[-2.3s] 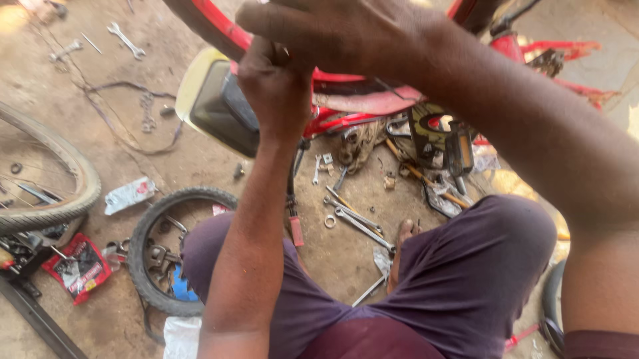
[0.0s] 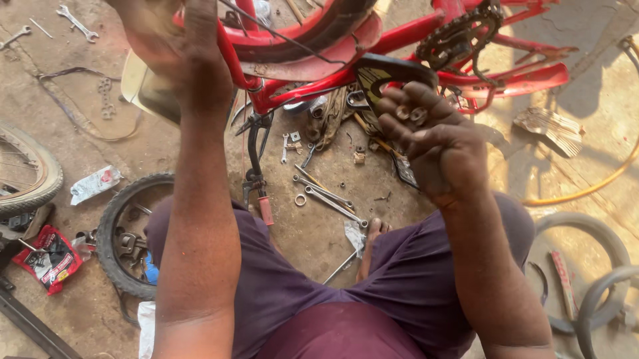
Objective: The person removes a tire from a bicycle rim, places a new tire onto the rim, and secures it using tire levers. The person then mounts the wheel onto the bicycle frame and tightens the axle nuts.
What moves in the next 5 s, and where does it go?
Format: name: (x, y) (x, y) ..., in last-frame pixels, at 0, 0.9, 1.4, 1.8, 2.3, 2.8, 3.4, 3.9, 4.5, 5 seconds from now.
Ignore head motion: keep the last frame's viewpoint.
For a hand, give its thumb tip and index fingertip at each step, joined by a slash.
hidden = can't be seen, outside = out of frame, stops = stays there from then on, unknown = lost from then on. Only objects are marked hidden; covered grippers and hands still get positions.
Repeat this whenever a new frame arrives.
red-rimmed bicycle wheel with black tire: (290, 20) outside outside outside outside outside outside outside outside outside
red bicycle frame: (384, 50) (372, 53) (352, 106) (379, 105) (369, 101) (362, 91) (352, 73) (351, 71) (360, 75) (361, 81)
small metal nuts and washers: (410, 114) hidden hidden outside hidden hidden outside hidden hidden hidden
left hand: outside (172, 18)/(197, 17) (184, 23)/outside (235, 36)/(215, 26) (265, 38)/(252, 33) (308, 47)/(269, 9) (319, 54)/(295, 22) (322, 48)/(291, 10) (325, 46)/(301, 16) (326, 49)/(306, 24)
right hand: (421, 127)/(410, 84) (389, 30)/(399, 30) (376, 77)/(384, 82) outside outside outside outside outside outside outside

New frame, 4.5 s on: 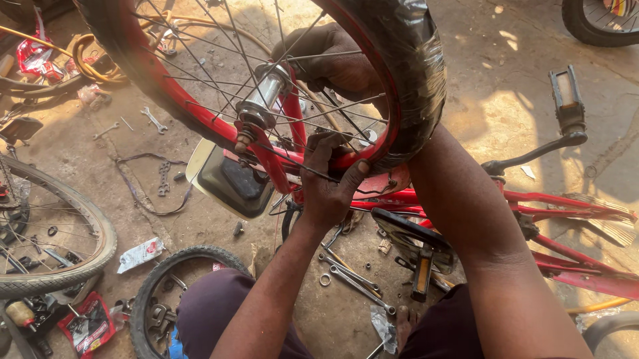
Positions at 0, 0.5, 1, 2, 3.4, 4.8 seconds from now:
red-rimmed bicycle wheel with black tire: (268, 80) (268, 83) (266, 80) (280, 82) (293, 85) (292, 81)
metal axle nut: (245, 139) (245, 139) (245, 139) (245, 139) (263, 139) (257, 140)
left hand: (366, 164)/(347, 140) (366, 166)/(351, 146) (363, 167)/(349, 148) (367, 177)/(356, 153) (279, 147)/(261, 145) (278, 146)/(258, 147)
right hand: (343, 50)/(336, 43) (329, 62)/(324, 51) (333, 69)/(328, 55) (346, 71)/(342, 54) (312, 55)/(298, 62) (300, 56)/(301, 71)

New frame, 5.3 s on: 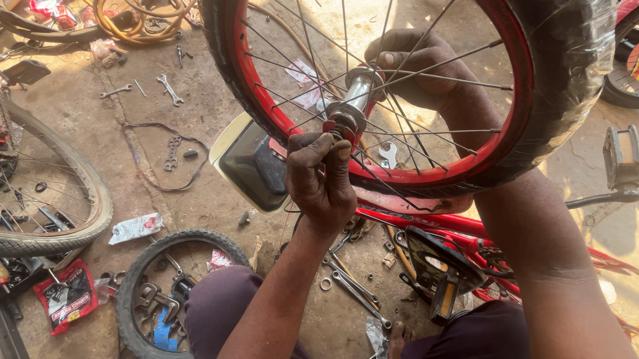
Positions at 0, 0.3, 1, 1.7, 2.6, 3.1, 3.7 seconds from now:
red-rimmed bicycle wheel with black tire: (367, 85) (365, 83) (367, 83) (359, 90) (354, 87) (362, 100) (361, 97)
metal axle nut: (335, 136) (334, 134) (335, 137) (323, 147) (317, 156) (323, 161) (325, 158)
left hand: (349, 147)/(332, 142) (346, 146)/(331, 142) (347, 148)/(331, 144) (335, 158)/(323, 154) (329, 165)/(316, 158) (337, 167)/(326, 163) (339, 164)/(328, 159)
right hand: (384, 57)/(371, 56) (384, 58)/(367, 59) (381, 55)/(369, 67) (375, 67)/(365, 74) (386, 72)/(379, 73) (377, 72)/(371, 71) (374, 74)/(369, 71)

